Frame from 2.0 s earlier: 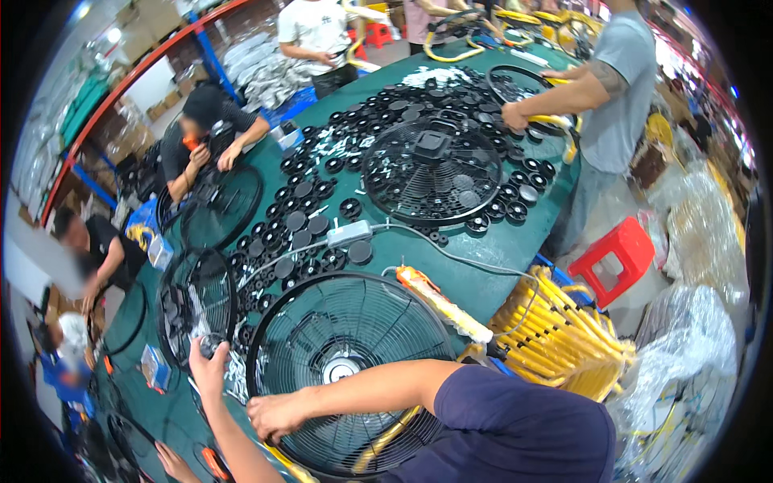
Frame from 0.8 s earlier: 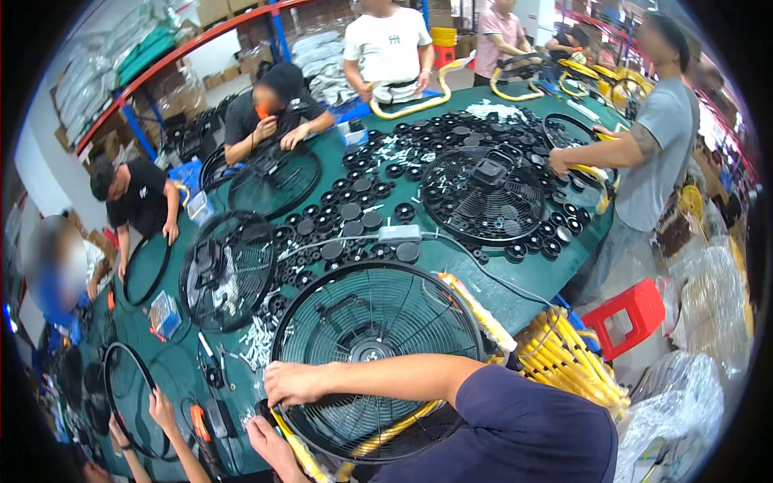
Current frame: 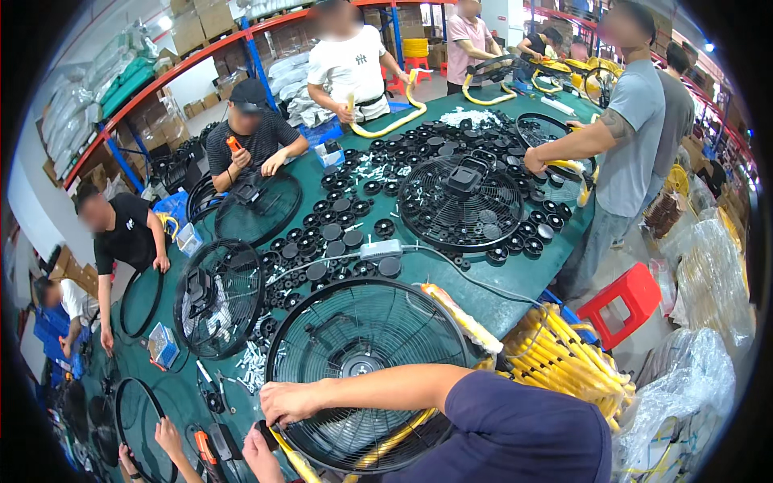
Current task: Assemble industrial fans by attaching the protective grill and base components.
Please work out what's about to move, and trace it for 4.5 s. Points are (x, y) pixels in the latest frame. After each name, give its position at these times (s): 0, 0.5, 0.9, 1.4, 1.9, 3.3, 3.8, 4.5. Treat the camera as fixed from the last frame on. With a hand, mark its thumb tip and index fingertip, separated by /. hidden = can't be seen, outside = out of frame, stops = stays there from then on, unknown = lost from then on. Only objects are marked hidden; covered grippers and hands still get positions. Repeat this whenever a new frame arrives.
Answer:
left hand: (260, 435)/(255, 426) (259, 437)/(251, 429) (259, 435)/(254, 422) (255, 430)/(257, 418) (259, 428)/(262, 421) (258, 419)/(276, 423) (268, 430)/(270, 415) (266, 427)/(266, 413)

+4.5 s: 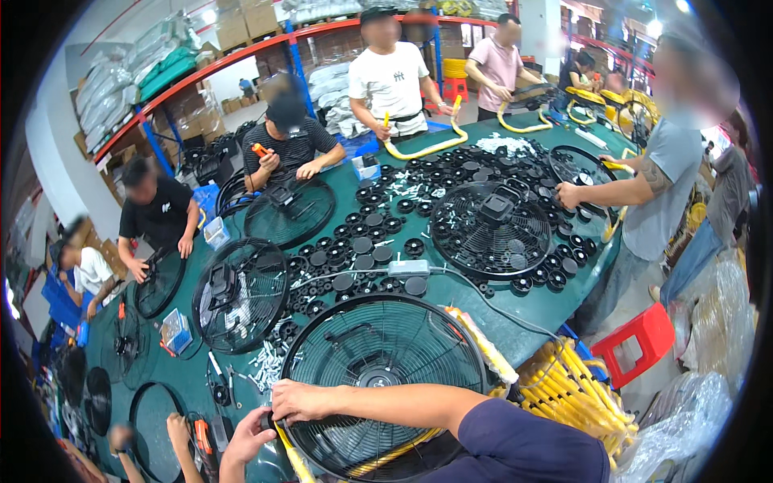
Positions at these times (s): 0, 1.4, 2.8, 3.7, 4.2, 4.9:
left hand: (270, 427)/(272, 414) (267, 423)/(281, 425) (269, 408)/(277, 402) (272, 429)/(276, 415) (266, 418)/(281, 424) (273, 390)/(268, 370)
right hand: (291, 427)/(276, 421) (293, 431)/(278, 425) (275, 431)/(267, 423) (294, 427)/(281, 422) stops

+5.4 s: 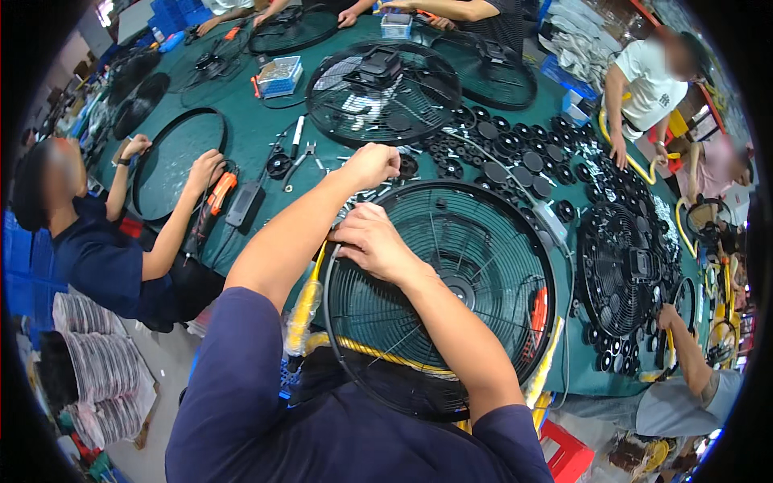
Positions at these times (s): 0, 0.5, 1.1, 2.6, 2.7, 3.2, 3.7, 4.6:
round black wire fan grill: (441, 297) (443, 294) (442, 298) (451, 296) (449, 301) (424, 304) (436, 316) (453, 316)
yellow tubular fan stand: (386, 357) (386, 357) (386, 357) (415, 364) (419, 367) (388, 366) (392, 367) (414, 364)
round black plastic knob: (318, 238) (318, 238) (318, 238) (319, 251) (318, 254) (320, 246) (303, 234) (303, 234)
small black spacer ring: hidden hidden hidden hidden (565, 304) (553, 325) (536, 342) (524, 329)
small silver bolt: hidden hidden hidden hidden hidden hidden (491, 313) (515, 323)
left hand: (393, 175)/(392, 169) (271, 257)/(268, 251) (341, 195)/(335, 187) (319, 278)/(334, 280) (318, 281)/(343, 284) (249, 260)/(258, 261) (486, 310)/(489, 306) (512, 325)/(515, 316)
right hand: (342, 255)/(334, 238) (339, 254)/(333, 236) (341, 253)/(331, 234) (572, 259)/(563, 257) (577, 300)/(565, 293) (560, 330)/(544, 313) (534, 349)/(541, 340) (525, 333)/(524, 318)

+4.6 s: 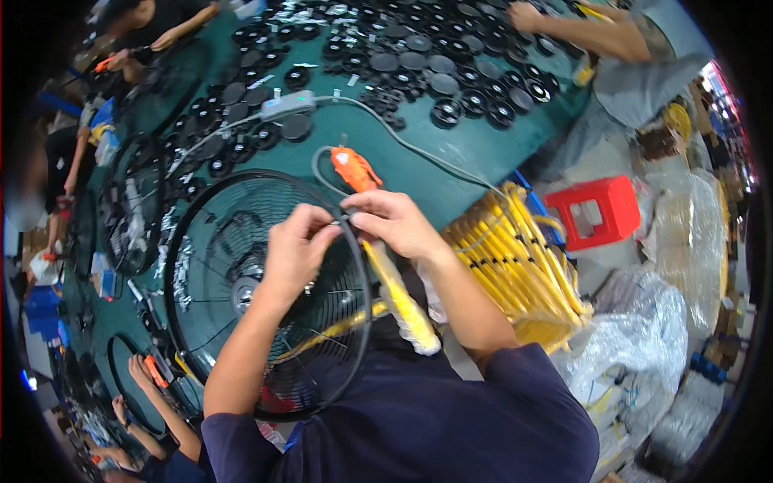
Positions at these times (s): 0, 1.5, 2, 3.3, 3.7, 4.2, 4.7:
yellow tubular fan stand: (332, 330) (333, 337) (329, 324) (328, 341) (327, 350) (325, 353) (329, 335)
left hand: (334, 229)/(326, 221) (371, 228)/(377, 206) (351, 234)/(368, 209) (340, 236)/(358, 191) (345, 234)/(349, 197) (349, 232)/(347, 198) (350, 229)/(343, 198)
right hand: (353, 219)/(342, 208) (378, 199)/(377, 209) (397, 301)/(401, 292) (366, 243)/(350, 226) (362, 237)/(349, 207) (366, 245)/(346, 224) (439, 125)/(475, 106)

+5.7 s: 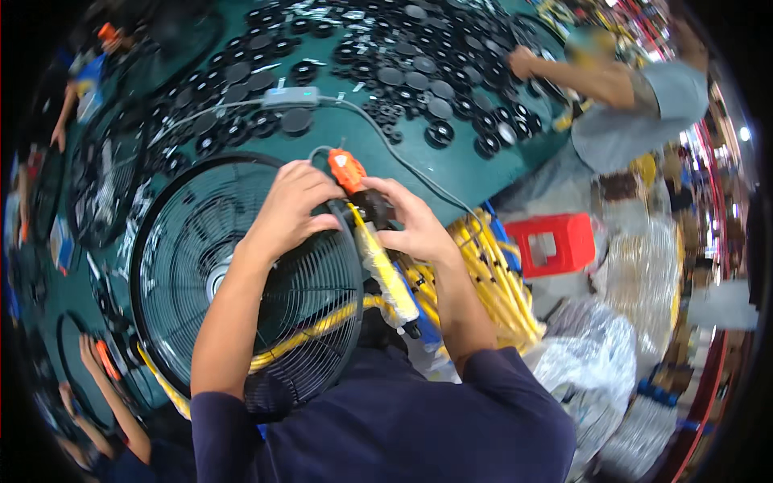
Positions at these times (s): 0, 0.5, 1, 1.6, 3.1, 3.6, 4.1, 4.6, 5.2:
round black plastic knob: (376, 209) (368, 206) (367, 206) (368, 207) (363, 206) (350, 203) (357, 206) (349, 202) (340, 196)
left hand: (342, 229)/(339, 195) (342, 233)/(336, 200) (342, 232)/(336, 201) (343, 231)/(337, 202) (343, 227)/(340, 187) (347, 226)/(333, 175) stops
right hand: (373, 236)/(363, 185) (372, 232)/(357, 185) (366, 177)/(377, 211) (372, 189)/(358, 197) (347, 190)/(347, 197) (355, 207)/(349, 194) (360, 201)/(353, 196) (355, 194)/(355, 200) (350, 199)/(347, 191)

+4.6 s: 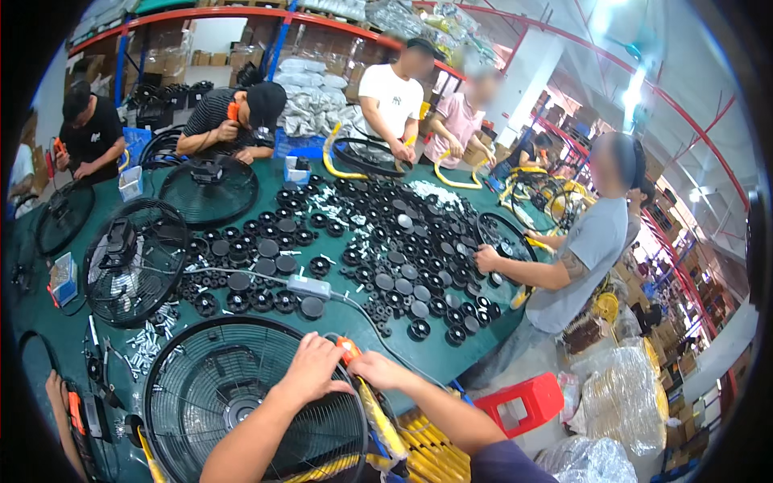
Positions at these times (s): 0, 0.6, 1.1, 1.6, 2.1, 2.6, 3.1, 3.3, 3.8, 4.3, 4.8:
right hand: (351, 369)/(349, 374) (349, 371)/(345, 366) (356, 370)/(349, 364) (356, 373)/(351, 368) (351, 372)/(351, 374) (350, 368)/(349, 372) (349, 371)/(354, 373) (353, 364)/(350, 365) (355, 369)/(349, 365) (358, 362)/(350, 365) (359, 376)/(357, 355)

